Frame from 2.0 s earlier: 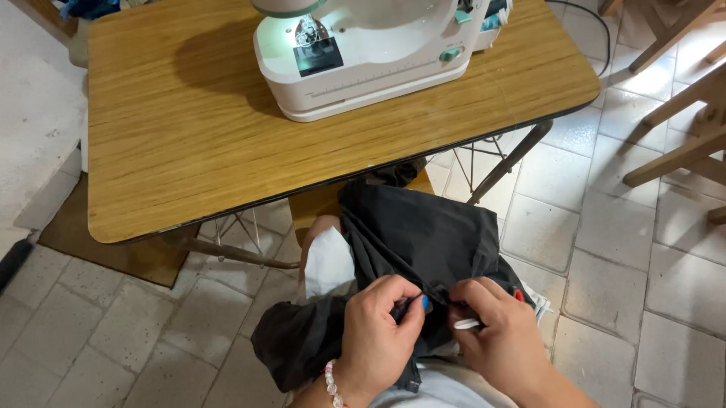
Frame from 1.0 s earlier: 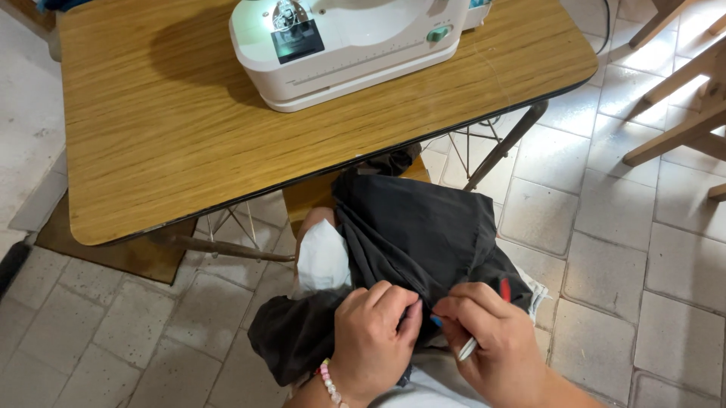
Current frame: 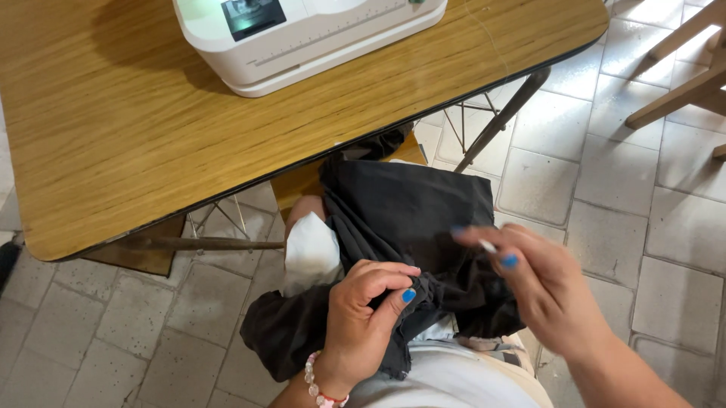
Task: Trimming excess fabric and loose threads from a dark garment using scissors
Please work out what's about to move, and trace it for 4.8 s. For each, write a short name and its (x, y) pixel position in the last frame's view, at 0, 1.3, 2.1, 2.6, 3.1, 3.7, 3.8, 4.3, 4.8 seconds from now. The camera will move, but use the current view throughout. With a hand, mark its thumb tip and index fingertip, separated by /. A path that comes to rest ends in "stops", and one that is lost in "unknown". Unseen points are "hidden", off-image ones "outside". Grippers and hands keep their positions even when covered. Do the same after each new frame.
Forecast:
scissors with black and red handles: (505, 258) (548, 286) (549, 287) (550, 284) (558, 280) (558, 276) (492, 279) (465, 283) (473, 264)
left hand: (409, 286)/(412, 287) (412, 294)/(420, 293) (407, 296)/(418, 293) (409, 296)/(420, 296) (413, 298)/(420, 299) (412, 299)/(417, 296) (411, 304)/(416, 298) (414, 305)/(413, 298) (405, 299)/(412, 294)
right hand: (505, 250)/(460, 238) (455, 296)/(446, 282) (453, 293)/(460, 297) (448, 293)/(457, 295) (453, 295)/(460, 297) (461, 288)/(451, 259) (454, 289)/(432, 263) (425, 298)/(430, 295) (438, 280)/(439, 282)

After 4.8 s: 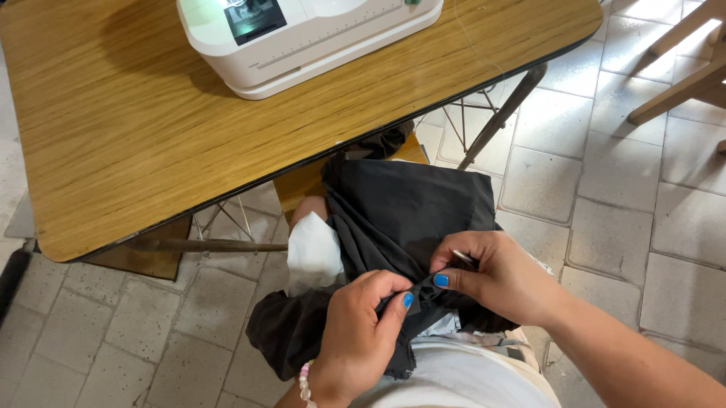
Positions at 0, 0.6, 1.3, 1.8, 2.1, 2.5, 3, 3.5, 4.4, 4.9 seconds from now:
scissors with black and red handles: (471, 261) (501, 264) (547, 280) (549, 277) (547, 277) (551, 277) (555, 273) (551, 280) (463, 266) (465, 272)
right hand: (437, 277)/(437, 279) (430, 272)/(434, 249) (473, 282)/(449, 284) (462, 282)/(448, 279) (457, 284)/(443, 275) (465, 288)/(442, 268) (463, 275)/(457, 274) (455, 286)/(444, 271) (435, 287)/(417, 256) (431, 283)/(431, 281)

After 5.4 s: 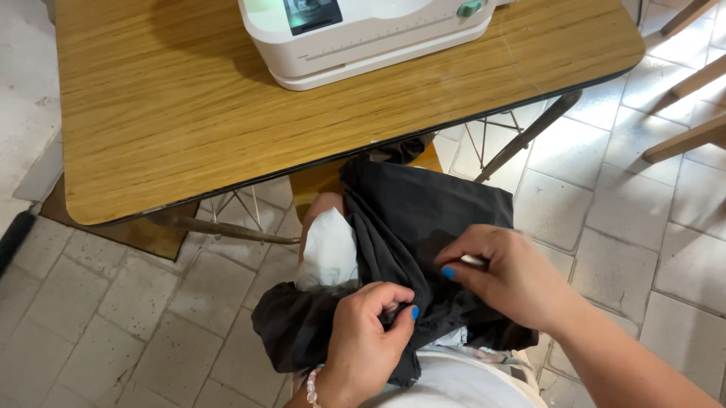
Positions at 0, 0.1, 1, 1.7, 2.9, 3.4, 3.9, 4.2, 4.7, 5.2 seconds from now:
dark garment with pale lining: (397, 261) (398, 261) (385, 279) (395, 276) (404, 271) (400, 275) (409, 271) (414, 286) (422, 277) (413, 274)
scissors with black and red handles: (478, 262) (462, 273) hidden (614, 237) (567, 193) (498, 175) hidden hidden hidden hidden
left hand: (409, 310)/(413, 300) (407, 312)/(412, 299) (322, 301)/(333, 303) (437, 364)/(429, 346) (362, 347)/(375, 342) (361, 349)/(369, 341) (340, 303)/(351, 290) (376, 295)/(391, 290) (417, 272)/(410, 274) (441, 290)/(438, 280)
right hand: (449, 269)/(436, 265) (430, 284)/(422, 283) (414, 245)/(408, 239) (475, 216)/(448, 219) (485, 194)/(445, 197) (440, 218)/(430, 222) (559, 287)/(534, 264) (529, 293)/(524, 291) (514, 278)/(511, 283) (502, 282)/(501, 285)

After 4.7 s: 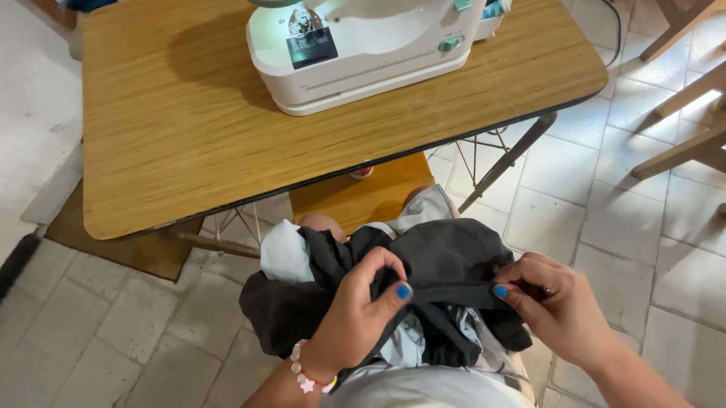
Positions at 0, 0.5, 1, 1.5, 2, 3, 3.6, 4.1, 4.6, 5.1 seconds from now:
dark garment with pale lining: (414, 286) (406, 285) (402, 284) (401, 284) (401, 282) (393, 293) stops
scissors with black and red handles: hidden hidden hidden hidden (541, 353) (494, 281) (485, 285) stops
left hand: (407, 278)/(402, 282) (433, 298)/(430, 290) (435, 298)/(426, 284) (435, 293)/(437, 284) (431, 281)/(431, 276) (426, 289)/(432, 277) (427, 292)/(426, 284) stops
right hand: (501, 287)/(499, 291) (490, 290)/(489, 294) (474, 292)/(473, 300) (468, 290)/(468, 297) (514, 357)/(511, 355) (523, 299)/(499, 264) (511, 302)/(492, 274) (508, 303)/(488, 277) stops

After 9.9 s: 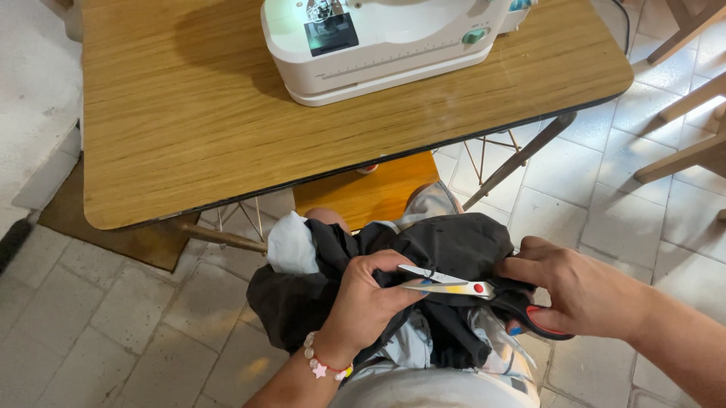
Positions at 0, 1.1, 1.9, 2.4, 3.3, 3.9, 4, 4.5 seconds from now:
scissors with black and red handles: (488, 290) (485, 288) (482, 286) (478, 288) (483, 288) (479, 288) (486, 273) (500, 237)
left hand: (430, 287)/(421, 280) (421, 285)/(417, 273) (425, 283)/(422, 280) (432, 289)/(427, 281) (425, 285)/(424, 280) (430, 288)/(431, 285) (431, 286)/(434, 284) (386, 311)/(382, 305)
right hand: (523, 313)/(496, 283) (506, 315)/(492, 284) (508, 309)/(493, 282) (510, 311)/(484, 281) (503, 318)/(492, 286) (506, 309)/(492, 288) (496, 304)/(497, 291) (476, 296)/(470, 266)

